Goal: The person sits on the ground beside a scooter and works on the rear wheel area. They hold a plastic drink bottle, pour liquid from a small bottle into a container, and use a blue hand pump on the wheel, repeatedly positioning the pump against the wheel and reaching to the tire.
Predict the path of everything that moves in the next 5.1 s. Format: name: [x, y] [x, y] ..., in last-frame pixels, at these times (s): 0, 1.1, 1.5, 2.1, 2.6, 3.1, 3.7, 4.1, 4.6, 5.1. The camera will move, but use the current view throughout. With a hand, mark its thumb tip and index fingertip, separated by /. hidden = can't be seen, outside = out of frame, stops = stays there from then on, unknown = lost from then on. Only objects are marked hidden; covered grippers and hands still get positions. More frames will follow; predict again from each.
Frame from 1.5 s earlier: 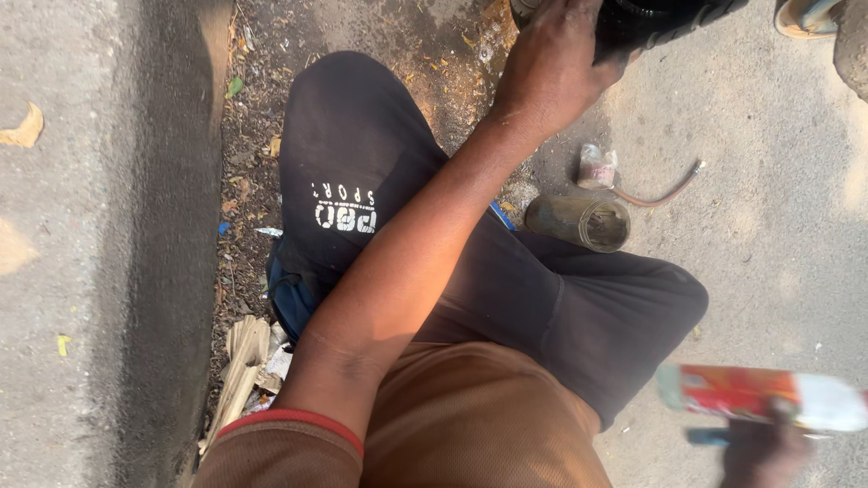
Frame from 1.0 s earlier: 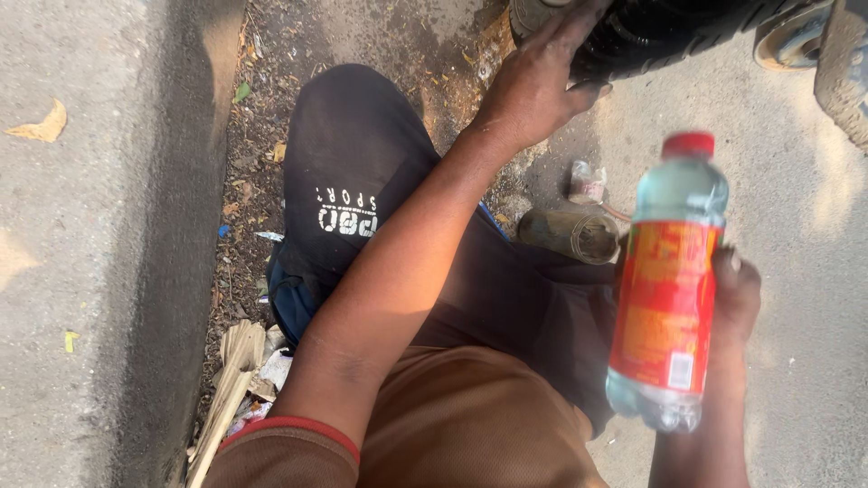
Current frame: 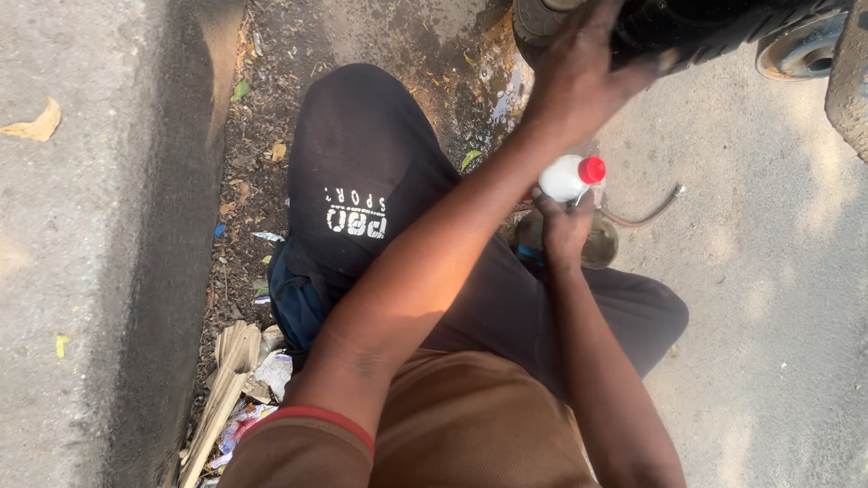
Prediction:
plastic Maaza bottle with red cap: [562, 182] [555, 192] [555, 192] [555, 192] [555, 192] [555, 192] [555, 192] [555, 192] [555, 172] [696, 215]
blue T-handle tire reamer: [529, 252] [563, 380] [630, 222] [631, 194] [631, 194] [633, 188] [606, 194] [601, 182] [594, 182] [545, 177]
left hand: [667, 62]/outside [660, 69]/outside [648, 81]/[622, 62] [673, 86]/[668, 65] [670, 87]/[663, 67] [624, 198]/[602, 103] [619, 234]/[624, 131] [596, 226]/[610, 183] [604, 222]/[604, 189] [555, 213]/[557, 181]
right hand: [541, 191]/[566, 174] [570, 347]/[552, 334] [649, 159]/[618, 158] [642, 115]/[627, 115] [639, 113]/[628, 117] [639, 105]/[610, 100] [667, 124]/[626, 125] [557, 228]/[562, 210] [556, 203]/[536, 191] [723, 218]/[668, 198]

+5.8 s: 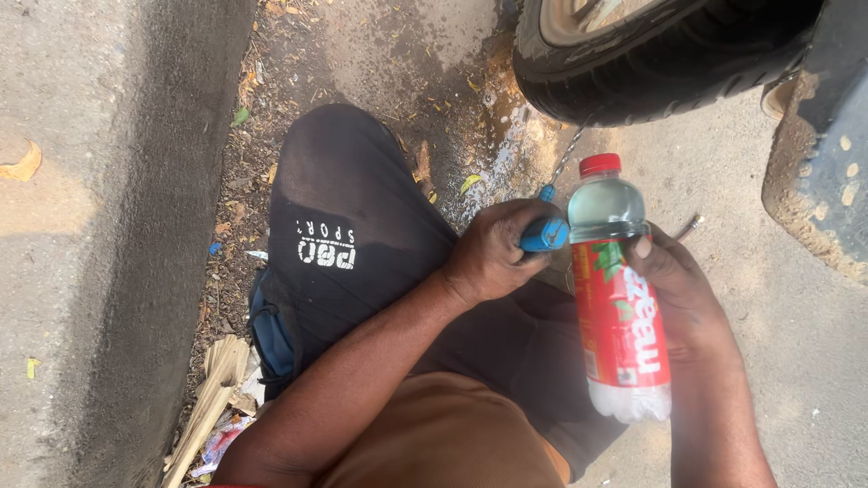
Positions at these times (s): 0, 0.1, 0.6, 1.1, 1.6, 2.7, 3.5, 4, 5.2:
plastic Maaza bottle with red cap: [617, 291] [614, 294] [638, 293] [669, 190] [614, 193] [569, 183] [559, 167] [481, 237] [481, 239]
blue T-handle tire reamer: [545, 213] [547, 215] [568, 213] [575, 211] [567, 210] [452, 151] [415, 127] [402, 118] [414, 114]
left hand: [551, 251]/[556, 217] [554, 253]/[559, 220] [576, 253]/[581, 218] [582, 254]/[582, 216] [575, 249]/[578, 213] [478, 185]/[474, 164] [443, 157]/[438, 138] [440, 155]/[428, 132] [450, 153]/[438, 134]
right hand: [640, 239]/[601, 218] [639, 242]/[601, 220] [675, 245]/[628, 220] [661, 188]/[705, 171] [595, 186]/[632, 185] [541, 182]/[596, 201] [579, 166]/[596, 177] [519, 183]/[481, 172] [495, 166]/[464, 145]

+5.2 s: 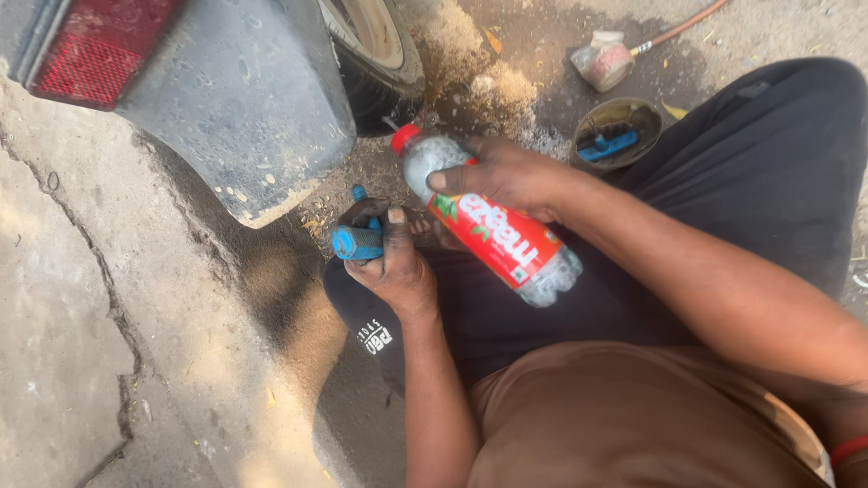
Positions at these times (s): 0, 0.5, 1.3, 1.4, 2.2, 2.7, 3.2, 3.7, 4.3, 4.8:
plastic Maaza bottle with red cap: [488, 220] [532, 49] [543, 87] stops
blue T-handle tire reamer: [357, 224] [397, 203] [450, 166] [462, 154] [493, 133] [511, 122] [524, 134] [511, 135] [549, 190] [527, 141]
scooter rear wheel with black tire: [376, 65] [376, 65] [376, 65] [376, 65] [376, 65] [379, 32] [385, 15] [360, 35] [357, 47] [363, 56]
left hand: [399, 210]/[387, 208] [433, 192]/[421, 187] [481, 159]/[463, 148] [491, 152]/[473, 139] [507, 190]/[463, 127] outside outside [425, 53]/outside [463, 24]/outside [496, 66]/outside
right hand: [439, 175]/[438, 171] [514, 69]/[555, 18] [489, 125]/[481, 77] [504, 152]/[487, 93] [473, 166]/[482, 134] [484, 141]/[494, 99] [509, 132]/[509, 113] [488, 151]/[502, 97] [521, 202]/[519, 173] [501, 164]/[512, 99]

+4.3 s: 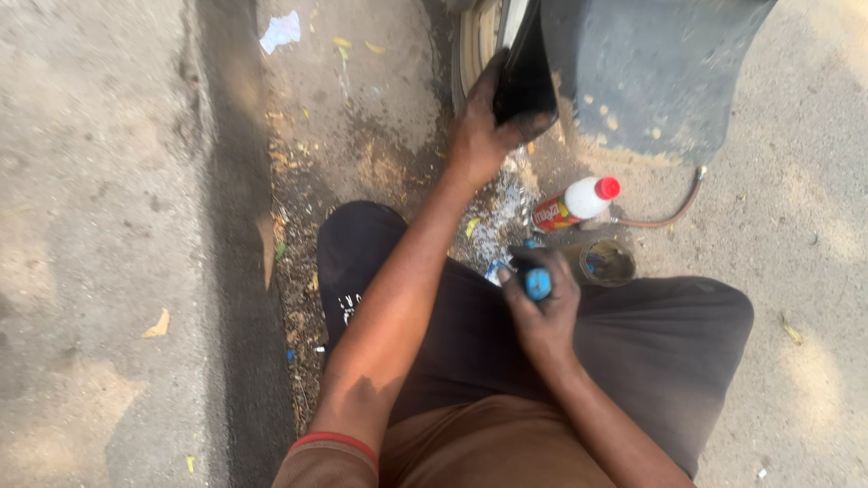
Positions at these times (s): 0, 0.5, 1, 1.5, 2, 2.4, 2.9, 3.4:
blue T-handle tire reamer: [536, 271] [549, 227] [549, 219] [538, 217] [535, 209] [521, 194] [497, 170] [483, 185]
scooter rear wheel with black tire: [513, 70] [514, 81] [515, 76] [515, 74] [515, 64] [500, 70] [496, 120] [496, 120]
left hand: [544, 119]/[495, 48] [545, 162]/[499, 51] [546, 164]/[500, 49] [546, 159]/[501, 49] [541, 151]/[497, 51] [504, 145]/[472, 80] [410, 44]/outside outside
right hand: [507, 267]/[520, 246] [520, 231]/[554, 193] [518, 223]/[552, 184] [507, 217]/[546, 177] [505, 210]/[540, 171] [491, 197]/[526, 162] [465, 169]/[500, 136] [451, 191]/[469, 167]

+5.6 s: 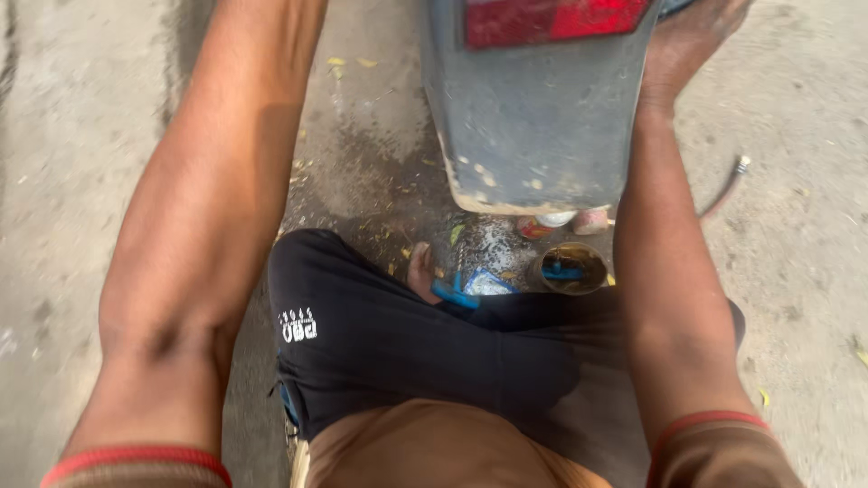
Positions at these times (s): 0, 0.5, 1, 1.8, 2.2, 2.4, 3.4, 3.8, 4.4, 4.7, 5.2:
plastic Maaza bottle with red cap: [545, 222] [545, 222] [539, 209] [541, 201] [541, 201] [541, 201] [568, 283] [539, 254] [508, 219] [502, 222] [490, 236]
blue T-handle tire reamer: [454, 291] [454, 291] [454, 291] [438, 279] [503, 257] [557, 302] [650, 301] [638, 297] [544, 232] [546, 233] [540, 240]
scooter rear wheel with black tire: hidden hidden [501, 96] [492, 126] [488, 129] stops

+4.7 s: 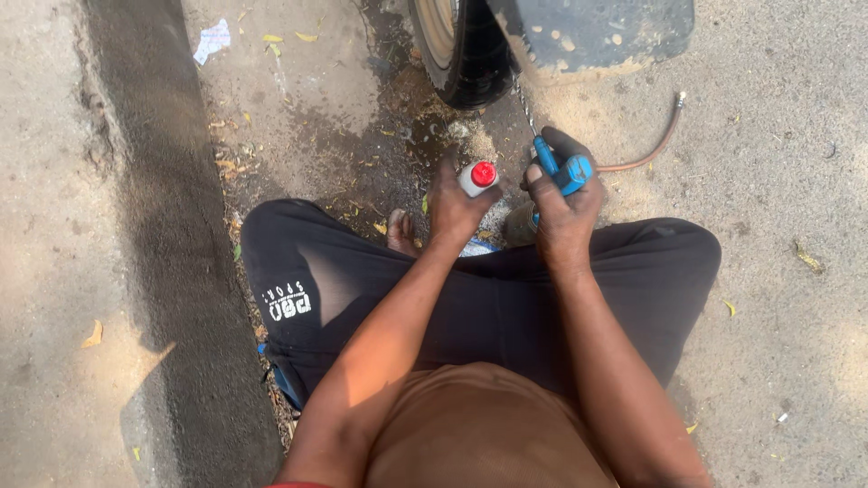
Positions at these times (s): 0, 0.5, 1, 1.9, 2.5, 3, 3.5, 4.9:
blue T-handle tire reamer: [549, 157] [542, 165] [539, 164] [528, 166] [523, 167] [521, 165] [529, 168] [532, 168]
scooter rear wheel with black tire: [464, 54] [472, 72] [470, 69] [467, 65] [464, 53] [463, 58] [466, 51] [475, 27]
left hand: [500, 184]/[448, 143] [506, 95]/[450, 55] [502, 102]/[448, 62] [498, 100]/[446, 63] [478, 77]/[443, 26] [465, 83]/[445, 35] outside outside
right hand: [533, 172]/[548, 137] [522, 176]/[538, 139] [519, 176]/[534, 139] [505, 167]/[529, 137] [500, 168]/[524, 140] [496, 168]/[522, 137] [520, 170]/[534, 139] [526, 169]/[534, 152]

